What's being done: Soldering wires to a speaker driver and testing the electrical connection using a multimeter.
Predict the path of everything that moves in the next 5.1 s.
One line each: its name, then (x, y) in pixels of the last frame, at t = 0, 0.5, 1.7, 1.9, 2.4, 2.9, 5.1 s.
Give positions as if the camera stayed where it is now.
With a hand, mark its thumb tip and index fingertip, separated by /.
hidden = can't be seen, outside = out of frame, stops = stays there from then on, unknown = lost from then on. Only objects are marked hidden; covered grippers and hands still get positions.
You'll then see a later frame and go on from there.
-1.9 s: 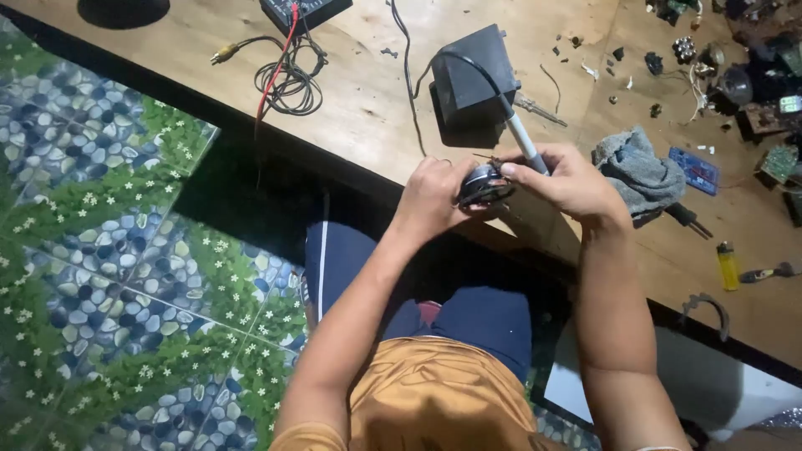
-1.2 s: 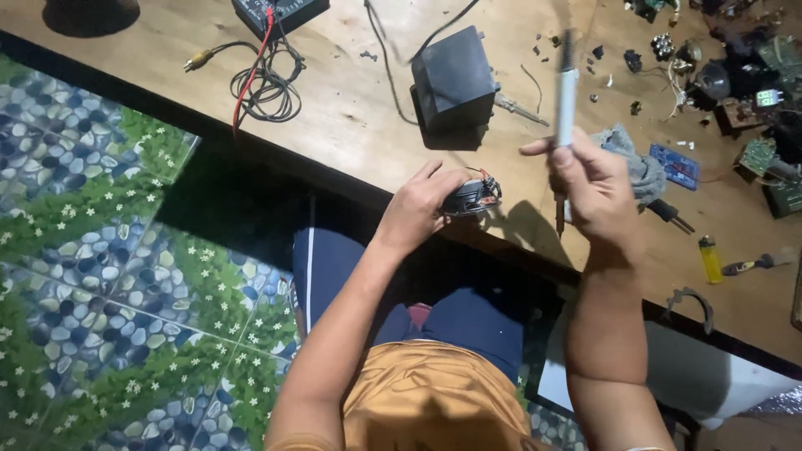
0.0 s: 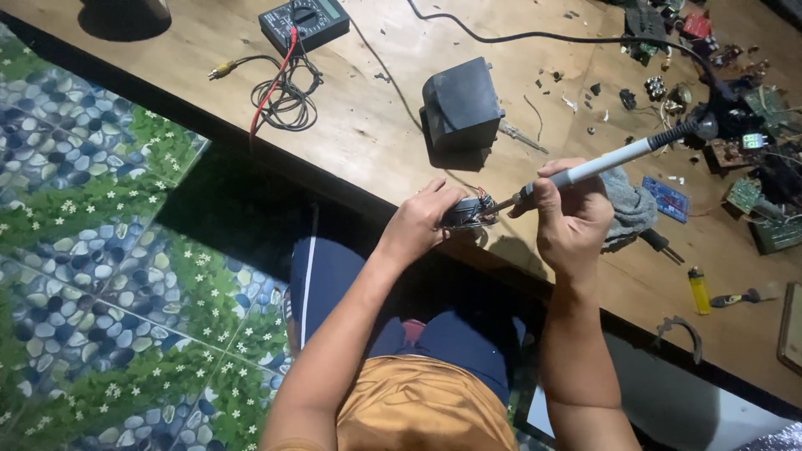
grey-handled soldering iron: (580, 174) (579, 175) (574, 178) (571, 162) (526, 155) (504, 175) (521, 161)
left hand: (448, 232)/(463, 201) (478, 235)/(478, 186) (475, 210)/(473, 184) (480, 206)/(476, 182) (475, 206)/(481, 183) (469, 205)/(469, 191) unknown
right hand: (541, 176)/(538, 173) (535, 174)/(535, 173) (531, 176)/(534, 170) (523, 168)/(529, 160) (524, 159)/(528, 144) (519, 155)/(520, 145) unknown

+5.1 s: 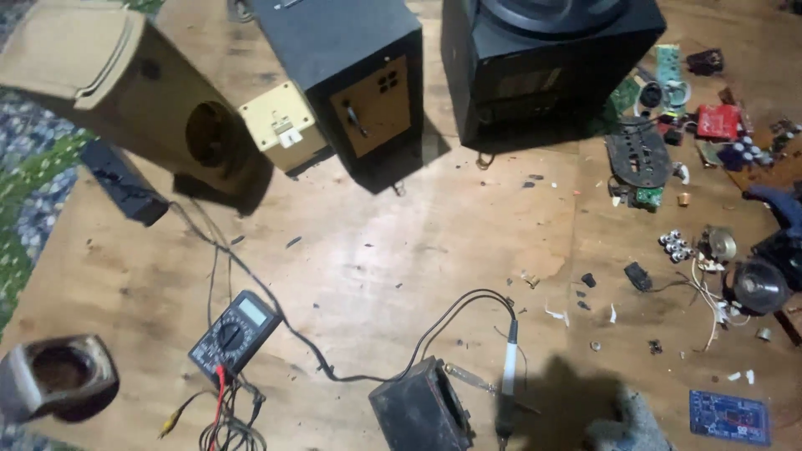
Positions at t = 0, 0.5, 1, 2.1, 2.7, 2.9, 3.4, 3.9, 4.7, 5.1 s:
grey-handled soldering iron: (506, 382) (506, 382) (506, 382) (512, 431) outside outside outside stops

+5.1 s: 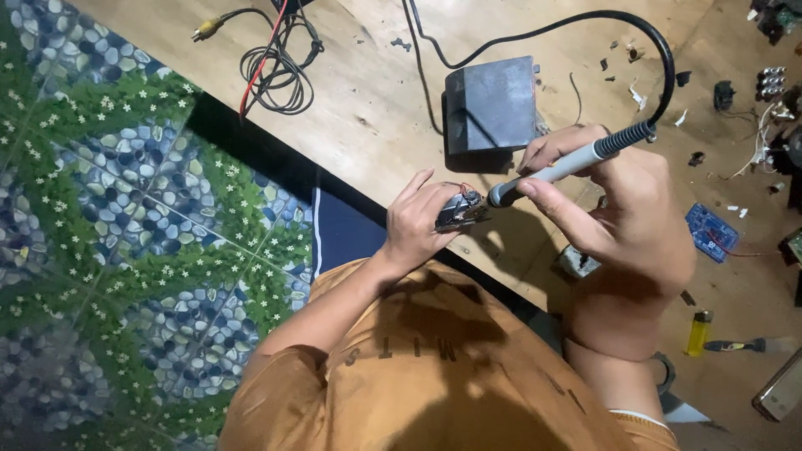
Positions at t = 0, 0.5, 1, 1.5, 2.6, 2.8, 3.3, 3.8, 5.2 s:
grey-handled soldering iron: (554, 169) (553, 171) (552, 170) (550, 172) (542, 170) (542, 170) (540, 169) (542, 166) (587, 168)
right hand: (529, 184)/(541, 160) (526, 187)/(540, 162) (524, 186)/(539, 163) (524, 187)/(538, 165) (521, 186)/(531, 156) (521, 186)/(531, 156) (520, 186)/(530, 154) (530, 178)/(532, 151) (561, 178)/(569, 160)

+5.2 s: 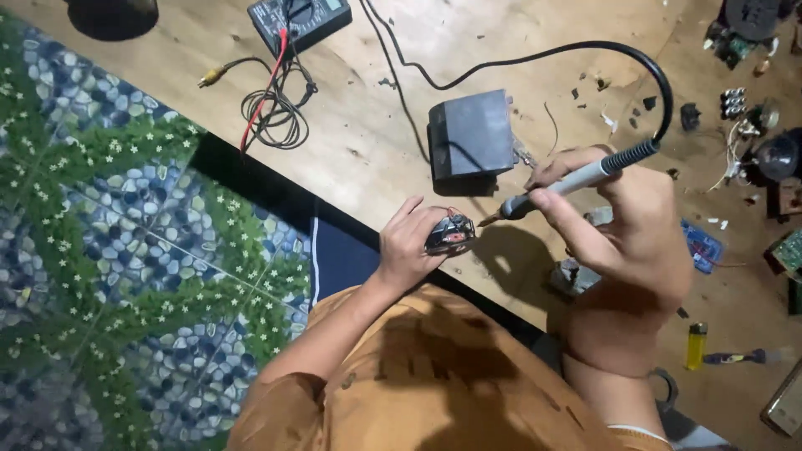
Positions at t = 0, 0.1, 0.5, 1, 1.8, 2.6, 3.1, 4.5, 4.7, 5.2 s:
grey-handled soldering iron: (560, 187) (556, 189) (532, 198) (535, 199) (528, 195) (526, 191) stops
right hand: (538, 197)/(544, 180) (537, 200)/(542, 182) (514, 212)/(518, 189) (516, 212)/(522, 190) (508, 210)/(515, 185) (510, 205)/(515, 180) (513, 201)/(509, 178) (507, 200)/(506, 177) stops

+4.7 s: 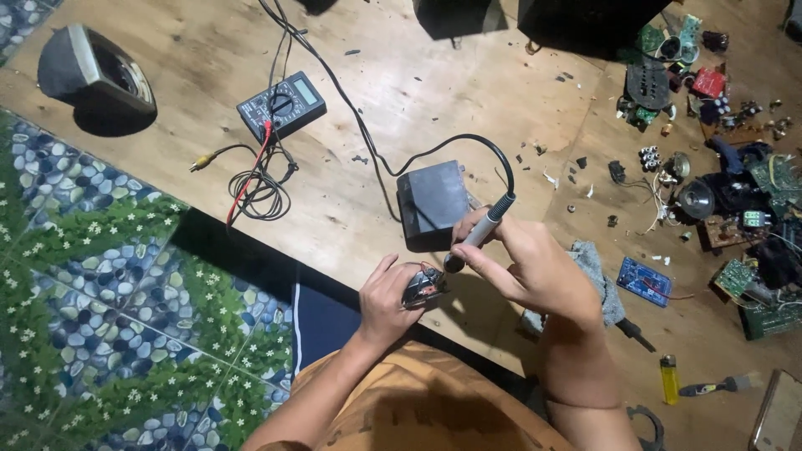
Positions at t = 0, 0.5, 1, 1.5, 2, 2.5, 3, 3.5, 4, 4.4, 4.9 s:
right hand: (463, 249)/(458, 230) (460, 250)/(459, 232) (465, 251)/(466, 231) (465, 251)/(466, 234) (467, 252)/(469, 236) (469, 252)/(472, 236) stops

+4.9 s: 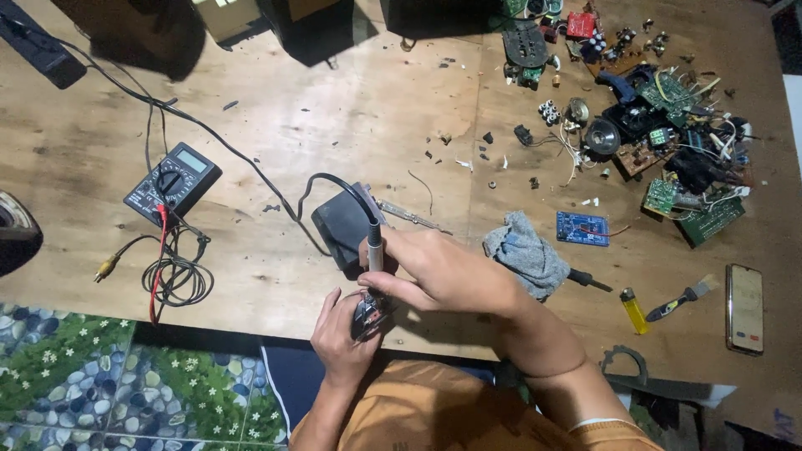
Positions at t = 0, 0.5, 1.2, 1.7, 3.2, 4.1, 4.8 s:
right hand: (370, 281)/(375, 266) (371, 280)/(375, 265) (371, 280)/(375, 265) (371, 280)/(378, 263) (363, 283)/(359, 265) stops

